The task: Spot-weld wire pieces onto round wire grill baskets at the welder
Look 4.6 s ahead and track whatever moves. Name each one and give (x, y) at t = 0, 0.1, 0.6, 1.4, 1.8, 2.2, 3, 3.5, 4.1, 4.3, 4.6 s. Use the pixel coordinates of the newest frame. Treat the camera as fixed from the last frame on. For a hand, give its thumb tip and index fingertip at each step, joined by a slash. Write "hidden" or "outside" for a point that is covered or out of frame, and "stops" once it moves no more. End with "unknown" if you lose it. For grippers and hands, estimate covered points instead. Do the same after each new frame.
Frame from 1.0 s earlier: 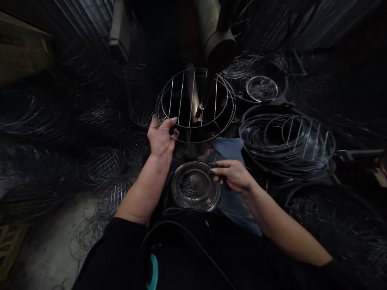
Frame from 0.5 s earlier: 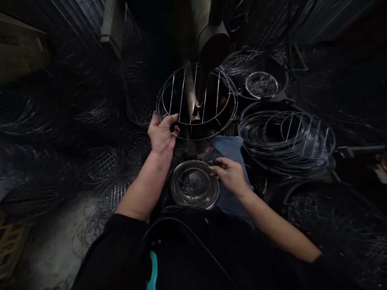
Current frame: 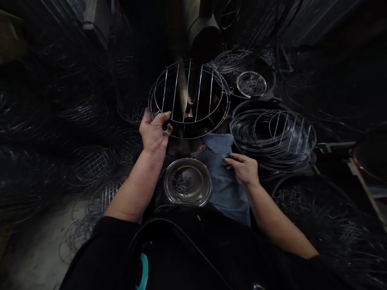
round wire grill basket: (189, 98) (189, 99) (190, 101) (176, 90) (177, 91) (177, 88) (177, 87) (177, 89) (177, 95) stops
left hand: (169, 113)/(156, 107) (169, 113)/(156, 108) (171, 114)/(158, 113) (158, 103)/(143, 101) (160, 104)/(145, 100) (159, 101)/(145, 97) (159, 98)/(146, 94) (161, 98)/(145, 98) (157, 95)/(137, 90) (156, 98)/(137, 92) (156, 99)/(136, 93)
right hand: (224, 159)/(226, 157) (226, 158)/(228, 156) (224, 158)/(229, 159) (188, 118)/(188, 118) (189, 120)/(188, 121) (188, 116)/(189, 116) (189, 111)/(190, 112) (189, 111)/(188, 112) (194, 118)/(203, 116) (190, 122)/(198, 122) (188, 121)/(195, 121)

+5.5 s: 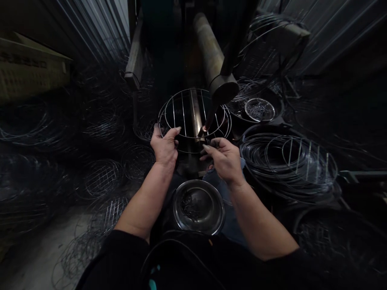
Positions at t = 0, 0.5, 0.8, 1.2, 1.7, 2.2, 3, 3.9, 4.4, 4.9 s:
right hand: (205, 144)/(209, 146) (206, 145)/(212, 149) (207, 147)/(208, 147) (206, 139)/(205, 139) (206, 139)/(206, 139) (206, 136)/(205, 137) (226, 184)/(228, 179) (236, 180)/(240, 177) (208, 145)/(207, 141) (205, 142)/(204, 141)

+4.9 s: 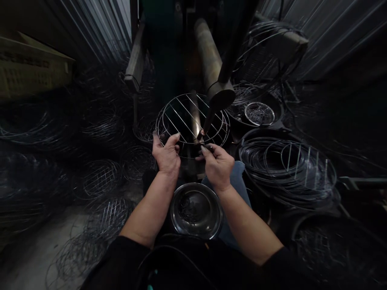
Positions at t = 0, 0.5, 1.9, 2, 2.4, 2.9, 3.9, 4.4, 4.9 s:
left hand: (179, 133)/(159, 126) (180, 130)/(162, 122) (178, 127)/(157, 122) (178, 127)/(158, 122) (172, 119)/(153, 111) (169, 132)/(149, 125) (179, 134)/(163, 124) (176, 129)/(160, 120) unknown
right hand: (203, 146)/(202, 145) (204, 143)/(204, 144) (204, 139)/(203, 140) (203, 138)/(203, 140) (229, 173)/(232, 168) (215, 168)/(222, 170) (206, 147)/(205, 146) (204, 142)/(205, 142) (204, 138)/(204, 138)

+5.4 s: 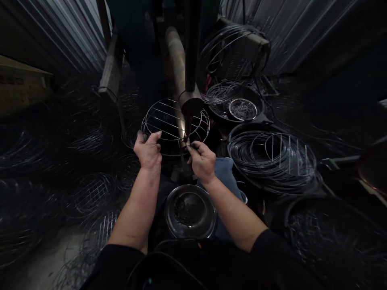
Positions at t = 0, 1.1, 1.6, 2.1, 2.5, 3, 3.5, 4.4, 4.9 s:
round wire grill basket: (176, 126) (177, 127) (176, 126) (178, 127) (168, 132) (172, 133) (176, 127) stops
left hand: (160, 133)/(142, 128) (161, 133)/(149, 128) (160, 133)/(146, 128) (147, 118)/(139, 116) (148, 134)/(140, 132) (156, 139)/(142, 134) (160, 135)/(145, 128) (159, 132)/(142, 127) (159, 132)/(142, 126)
right hand: (188, 147)/(187, 144) (189, 147)/(189, 145) (189, 147)/(189, 144) (201, 151)/(201, 149) (186, 158)/(187, 155) (183, 153)/(182, 151) (188, 145)/(187, 145) stops

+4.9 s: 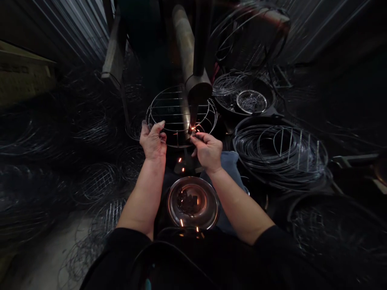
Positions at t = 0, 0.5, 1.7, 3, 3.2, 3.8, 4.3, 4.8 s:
right hand: (191, 134)/(190, 135) (185, 205)/(183, 204) (229, 182)/(226, 178) (191, 146)/(188, 144) (189, 149)/(186, 149) (193, 142)/(190, 141) (193, 139)/(195, 138) (193, 135)/(195, 135)

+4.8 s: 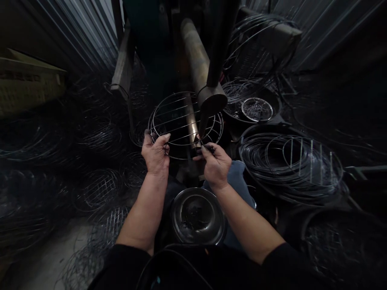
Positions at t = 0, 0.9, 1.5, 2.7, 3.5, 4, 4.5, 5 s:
round wire grill basket: (186, 126) (185, 126) (187, 125) (179, 137) (183, 130) (184, 128) (186, 128) (186, 130)
left hand: (169, 134)/(156, 130) (163, 128)/(152, 123) (160, 123)/(154, 114) (159, 148)/(148, 139) (163, 138)/(153, 132) (164, 135)/(154, 127) stops
right hand: (202, 147)/(203, 146) (220, 148)/(219, 147) (210, 176)/(216, 168) (195, 160)/(194, 159) (201, 146)/(201, 146) (201, 143)/(201, 142) stops

